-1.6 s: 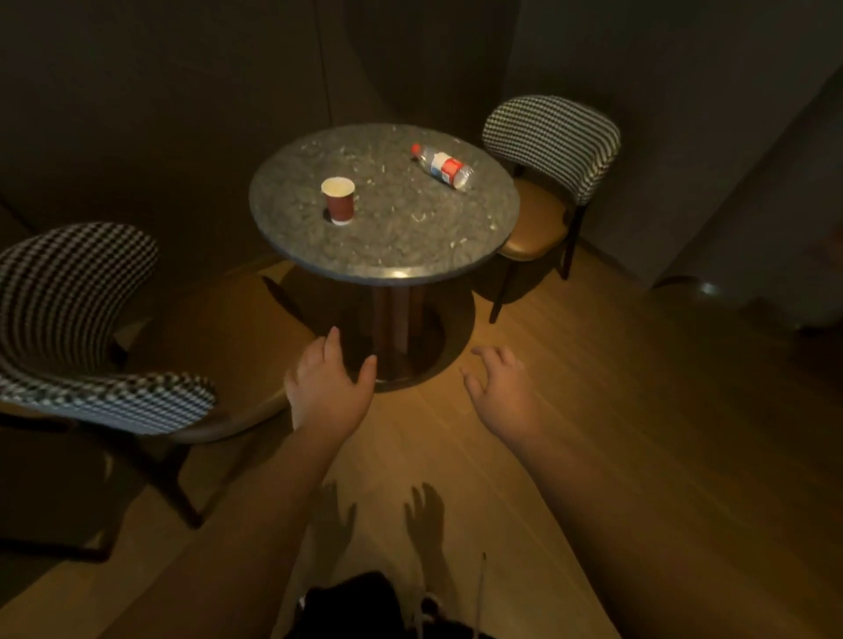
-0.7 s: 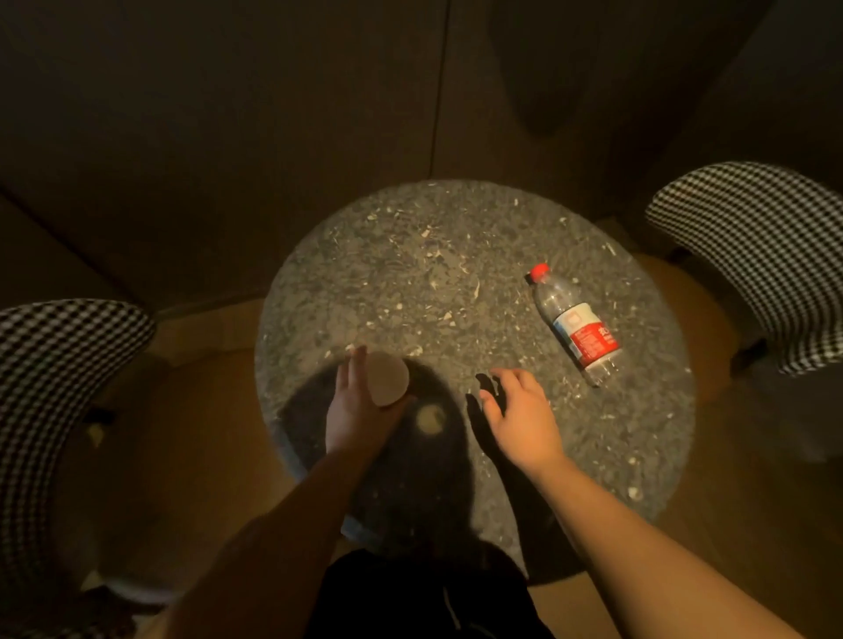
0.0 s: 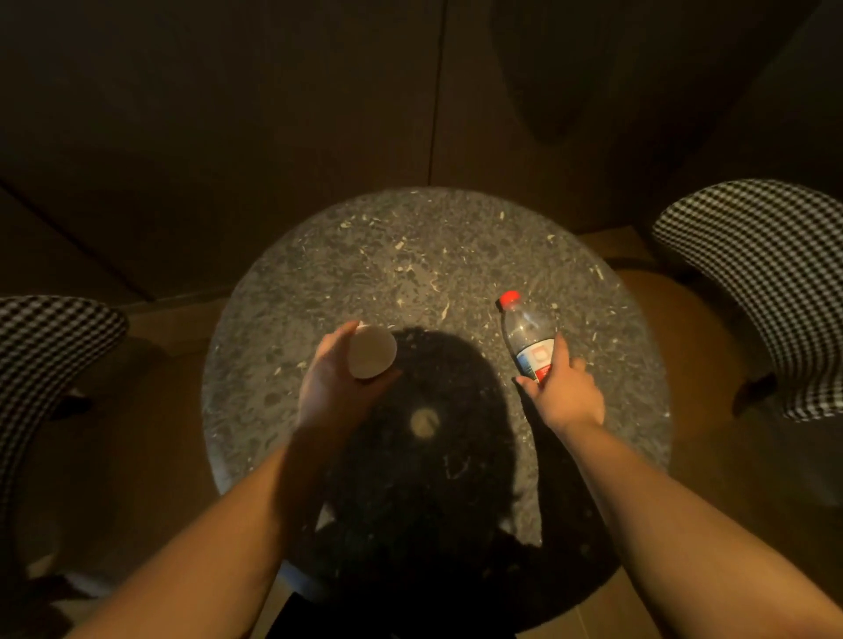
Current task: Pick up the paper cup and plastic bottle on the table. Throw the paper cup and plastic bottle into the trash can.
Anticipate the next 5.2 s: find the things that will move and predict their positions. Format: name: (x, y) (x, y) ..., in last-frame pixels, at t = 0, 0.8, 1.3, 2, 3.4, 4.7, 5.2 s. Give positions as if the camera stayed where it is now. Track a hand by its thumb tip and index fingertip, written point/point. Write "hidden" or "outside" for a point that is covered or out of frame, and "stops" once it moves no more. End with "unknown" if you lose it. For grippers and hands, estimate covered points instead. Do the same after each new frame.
red paper cup: (370, 353) outside hidden hidden hidden hidden hidden
plastic bottle with red cap: (531, 344) (144, 565) outside hidden hidden hidden hidden
left hand: (397, 373)/(361, 323) outside unknown
right hand: (518, 375)/(562, 336) (167, 617)/(170, 522) outside unknown

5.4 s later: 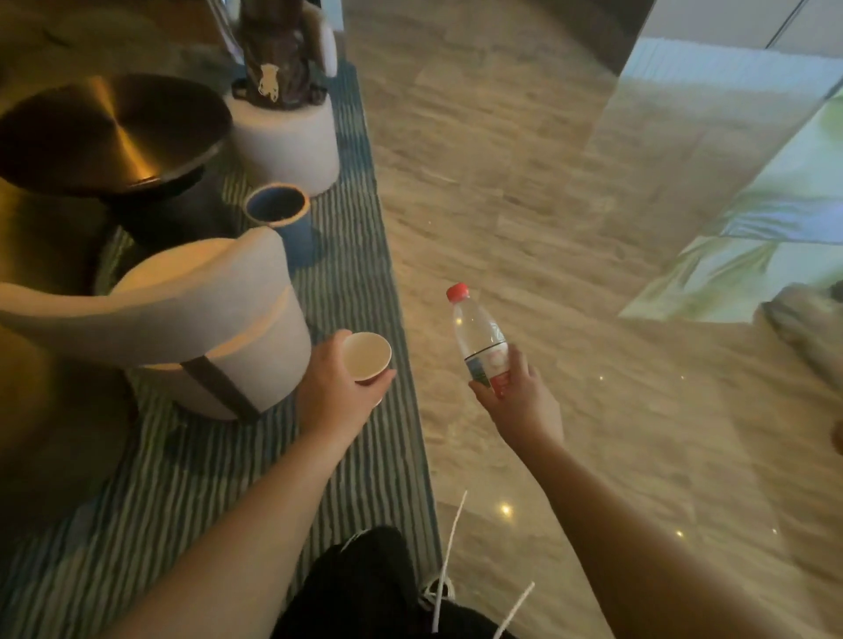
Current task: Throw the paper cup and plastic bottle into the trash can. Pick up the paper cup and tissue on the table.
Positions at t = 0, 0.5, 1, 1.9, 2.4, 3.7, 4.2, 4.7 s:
red paper cup: (365, 358) (342, 185) (286, 123) (266, 164) (264, 180) hidden hidden hidden
plastic bottle with red cap: (481, 343) (418, 164) (325, 83) (273, 134) (267, 185) hidden hidden hidden
left hand: (395, 373)/(356, 339) (361, 185)/(332, 174) (303, 123)/(274, 117) (276, 157)/(258, 168) (275, 180)/(262, 198) (312, 154)/(317, 182) (234, 341)/(234, 397) outside
right hand: (472, 381)/(508, 344) (419, 187)/(433, 167) (331, 99)/(336, 87) (278, 138)/(278, 140) (277, 180)/(276, 179) (265, 143)/(242, 156) (161, 318)/(129, 338) outside

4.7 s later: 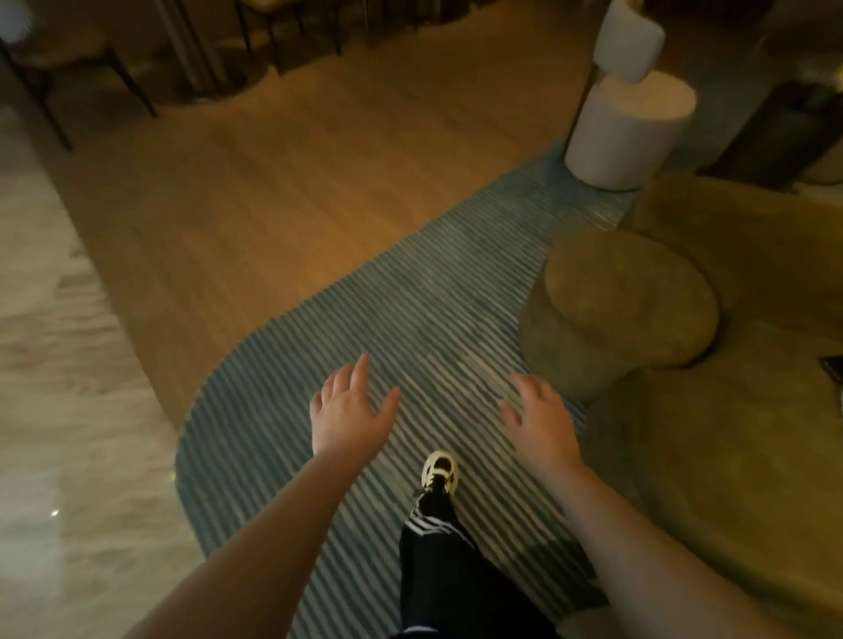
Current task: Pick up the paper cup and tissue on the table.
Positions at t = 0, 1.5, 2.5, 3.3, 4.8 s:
left hand: (396, 385)/(361, 351) outside outside outside outside
right hand: (502, 399)/(512, 374) outside outside outside outside

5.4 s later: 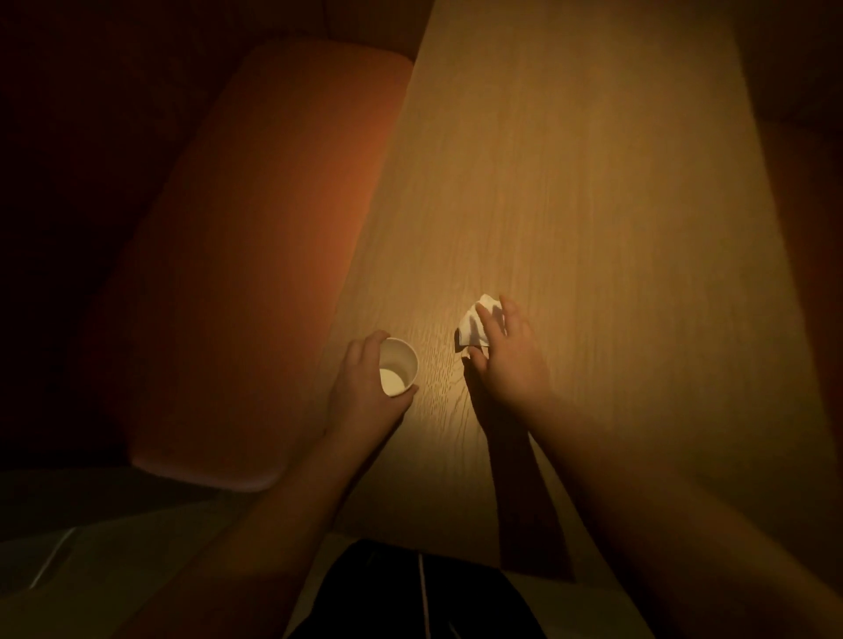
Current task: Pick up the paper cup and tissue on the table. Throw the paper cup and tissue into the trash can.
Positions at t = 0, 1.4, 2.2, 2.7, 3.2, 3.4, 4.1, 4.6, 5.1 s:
red paper cup: (395, 366) outside outside hidden hidden hidden hidden hidden hidden
crumpled white tissue: (479, 323) outside hidden hidden hidden hidden hidden hidden hidden
left hand: (419, 384)/(388, 332) outside unknown
right hand: (469, 346)/(482, 304) outside unknown

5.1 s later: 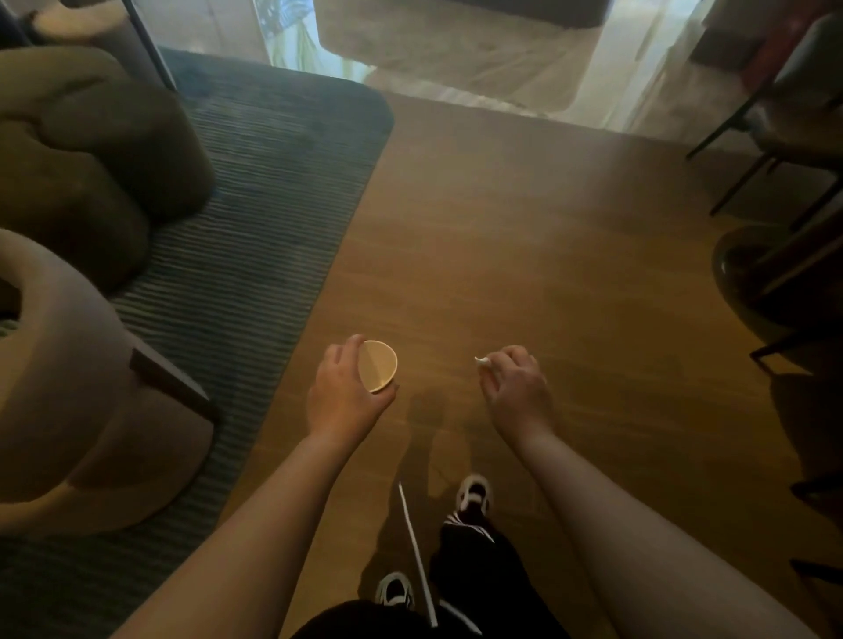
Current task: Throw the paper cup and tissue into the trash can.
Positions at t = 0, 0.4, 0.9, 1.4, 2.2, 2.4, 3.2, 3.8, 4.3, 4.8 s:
red paper cup: (375, 366) (434, 218) (442, 134) (408, 56) outside outside outside outside outside outside
crumpled white tissue: (482, 361) (512, 219) (506, 135) (461, 49) outside outside outside outside outside outside
left hand: (395, 382)/(360, 337) (450, 228)/(422, 196) (455, 141)/(431, 119) (420, 60)/(398, 45) outside outside outside outside outside outside
right hand: (484, 366)/(484, 367) (513, 219)/(512, 226) (507, 134)/(506, 141) (461, 48)/(461, 54) outside outside outside outside outside outside

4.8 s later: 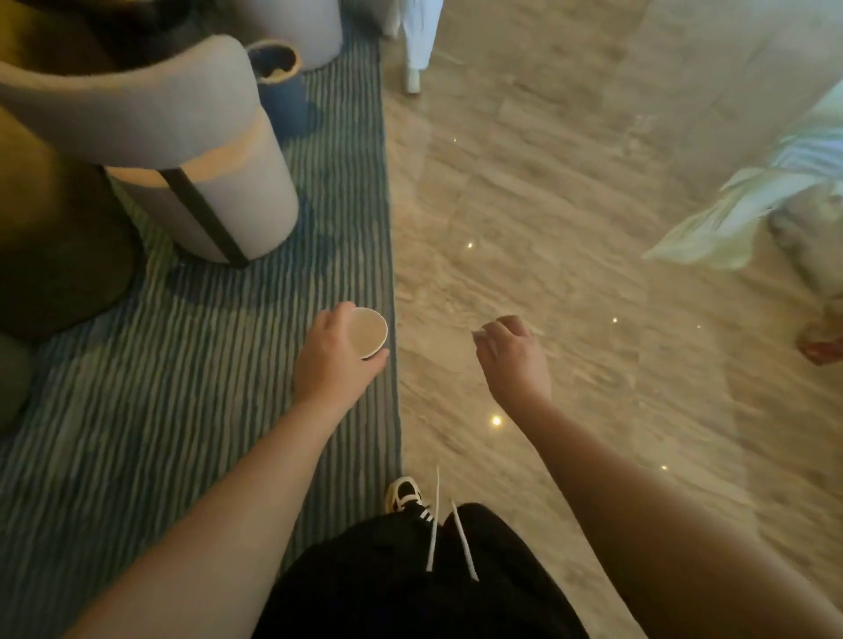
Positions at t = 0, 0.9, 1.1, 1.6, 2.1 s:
red paper cup: (365, 333) (362, 10) outside outside outside
crumpled white tissue: (478, 335) outside outside outside outside
left hand: (386, 350)/(354, 311) (379, 19)/outside outside outside outside
right hand: (478, 337)/(481, 338) outside/(434, 4) outside outside outside

